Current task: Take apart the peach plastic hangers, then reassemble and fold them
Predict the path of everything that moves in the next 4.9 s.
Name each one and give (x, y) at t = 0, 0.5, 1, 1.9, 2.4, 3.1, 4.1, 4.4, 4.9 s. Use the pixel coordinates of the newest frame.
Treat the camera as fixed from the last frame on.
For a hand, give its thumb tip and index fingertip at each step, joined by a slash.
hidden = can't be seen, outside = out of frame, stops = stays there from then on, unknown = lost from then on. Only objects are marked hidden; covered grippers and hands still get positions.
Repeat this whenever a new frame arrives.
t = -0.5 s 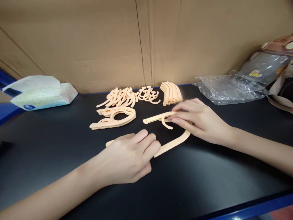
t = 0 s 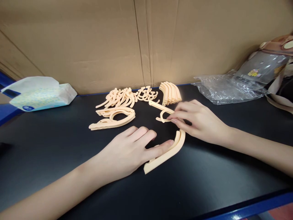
peach folding hanger body: (179, 133) (179, 135) (177, 134) (166, 135) (153, 154) (144, 144) (142, 141) (143, 142) (146, 140)
peach plastic hanger hook: hidden hidden hidden hidden (173, 117) (172, 118) (174, 125) (174, 124) (173, 127)
left hand: (144, 143)/(169, 141) (151, 144)/(159, 140) (154, 154)/(159, 145) (150, 136)/(144, 138) (149, 141)/(147, 137) (143, 131)/(143, 131) (134, 131)/(140, 129) (144, 134)/(146, 130) (155, 150)/(156, 148)
right hand: (174, 120)/(168, 121) (173, 122)/(168, 122) (173, 122)/(171, 120) (171, 133)/(168, 129) (168, 153)/(159, 152) (173, 125)/(170, 118) (182, 123)/(173, 123) (174, 123)/(173, 124) (175, 127)/(175, 129)

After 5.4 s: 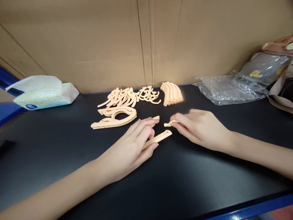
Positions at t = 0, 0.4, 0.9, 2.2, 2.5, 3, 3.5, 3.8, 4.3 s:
peach folding hanger body: (147, 136) (149, 135) (150, 136) (153, 137) (154, 138) stops
peach plastic hanger hook: (174, 122) (175, 126) (177, 128) (176, 136) (175, 137) (179, 139) stops
left hand: (154, 143)/(152, 148) (153, 142)/(152, 145) (154, 141)/(152, 146) (156, 145)/(155, 149) (156, 146)/(156, 149) (157, 147)/(156, 148) (157, 148)/(157, 149) stops
right hand: (174, 124)/(175, 125) (175, 129)/(175, 131) (171, 137)/(180, 137) (172, 139)/(181, 139) (173, 140)/(180, 137) (172, 140)/(180, 140) (170, 143)/(179, 141) stops

